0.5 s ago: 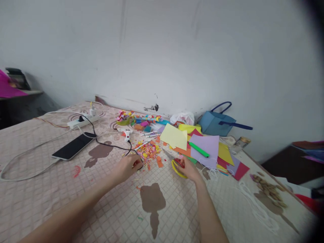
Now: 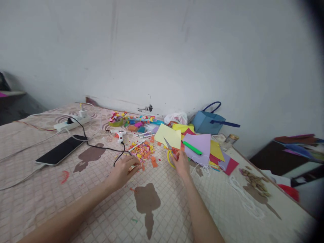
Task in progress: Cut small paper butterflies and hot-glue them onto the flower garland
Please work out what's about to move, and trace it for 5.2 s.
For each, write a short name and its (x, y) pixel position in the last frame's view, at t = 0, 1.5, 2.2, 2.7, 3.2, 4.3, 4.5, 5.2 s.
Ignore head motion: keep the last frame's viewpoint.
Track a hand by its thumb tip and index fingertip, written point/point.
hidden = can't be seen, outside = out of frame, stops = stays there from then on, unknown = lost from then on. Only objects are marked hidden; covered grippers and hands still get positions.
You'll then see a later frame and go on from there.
yellow-handled scissors: (170, 153) hidden (172, 161) stops
small purple paper square: hidden hidden (141, 156) (140, 170) (144, 183) hidden hidden hidden
paper flower garland: (117, 117) (117, 117) (117, 117) (117, 117) (117, 117) (119, 116) (118, 115) (112, 111)
left hand: (141, 166)/(141, 167) (144, 176)/(145, 179) (131, 151)/(137, 156) (139, 161)/(139, 162) (143, 169)/(141, 172) (117, 113)/(115, 111) (118, 112)/(116, 111) (116, 107)/(114, 106)
right hand: (173, 156)/(176, 157) (153, 129)/(154, 127) (150, 162)/(140, 157) (145, 163)/(145, 160) (145, 172)/(146, 169) unknown

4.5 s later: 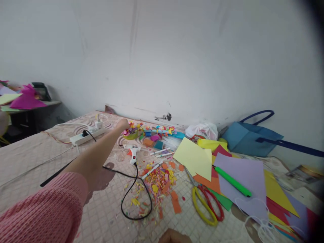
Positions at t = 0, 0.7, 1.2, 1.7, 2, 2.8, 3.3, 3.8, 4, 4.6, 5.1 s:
paper flower garland: (134, 126) (127, 122) (136, 108) (165, 135) (187, 152) (207, 168) (203, 207) (188, 176) (173, 151) (167, 161) (123, 180)
left hand: (133, 123)/(131, 122) (131, 118)/(129, 117) (133, 108)/(136, 111) (157, 131)/(163, 131) (179, 151)/(176, 140) (163, 160)/(162, 145) (189, 204)/(181, 169) (182, 187)/(170, 157) (163, 161)/(153, 137) (165, 174)/(153, 151) (129, 176)/(134, 169)

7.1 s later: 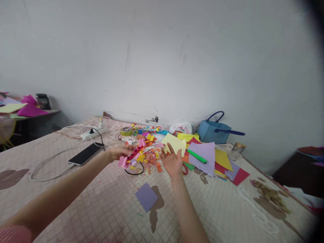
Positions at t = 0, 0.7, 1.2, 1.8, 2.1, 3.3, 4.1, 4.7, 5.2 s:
paper flower garland: (137, 151) (142, 158) (141, 158) (140, 158) (140, 159) (129, 117) (129, 119) (132, 116) (124, 122)
left hand: (132, 155)/(133, 153) (135, 161)/(142, 159) (135, 161)/(145, 156) (134, 162)/(144, 158) (134, 162)/(144, 158) (126, 123)/(125, 118) (128, 125)/(123, 121) (129, 125)/(124, 121) (125, 125)/(123, 127)
right hand: (180, 148)/(170, 145) (157, 152)/(158, 150) (161, 151)/(161, 152) (158, 153)/(158, 151) (157, 153)/(156, 156) stops

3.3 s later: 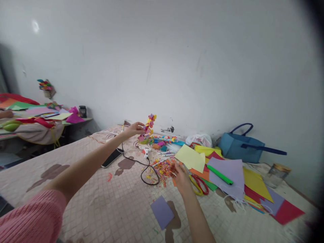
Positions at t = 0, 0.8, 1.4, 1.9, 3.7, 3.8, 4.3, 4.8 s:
paper flower garland: (148, 127) (149, 129) (151, 125) (143, 131) (146, 130) (146, 131) (146, 136) (146, 136)
left hand: (146, 132)/(145, 127) (147, 134)/(143, 130) (148, 134)/(143, 130) (144, 134)/(142, 136) (145, 131)/(143, 129) unknown
right hand: (176, 164)/(173, 165) (176, 164)/(174, 165) (176, 164)/(174, 166) (175, 165)/(173, 166) (167, 168)/(165, 171) (167, 168)/(165, 171) (167, 167)/(164, 171) (173, 165)/(173, 172)

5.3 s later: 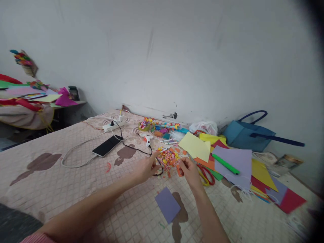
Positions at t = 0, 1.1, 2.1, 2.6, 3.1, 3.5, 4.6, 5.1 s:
small purple paper square: (168, 205) (169, 206) (169, 177) (170, 176) (169, 174) (189, 150) (188, 152) (188, 152)
left hand: (158, 163)/(160, 156) (164, 199)/(163, 191) (167, 175)/(162, 174) (167, 181)/(168, 176) (168, 177)/(168, 172) (167, 181)/(167, 183) (168, 190)/(167, 195) (169, 191)/(168, 196)
right hand: (178, 160)/(179, 164) (172, 200)/(173, 193) (174, 174)/(175, 177) (174, 173)/(172, 172) (175, 173)/(175, 171) (196, 150)/(197, 149) unknown

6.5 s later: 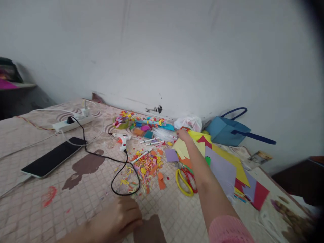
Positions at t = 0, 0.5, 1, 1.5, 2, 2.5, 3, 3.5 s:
medium purple paper sheet: hidden hidden (184, 114) (163, 175) outside outside outside outside
left hand: (142, 220)/(139, 226) (145, 224)/(140, 230) (146, 224)/(146, 229) (138, 189)/(135, 162) outside outside outside outside/(141, 234)
right hand: (176, 136)/(176, 133) (177, 134)/(176, 132) (197, 110)/(196, 109) (175, 147)/(175, 147) (167, 222)/(164, 206) outside outside outside

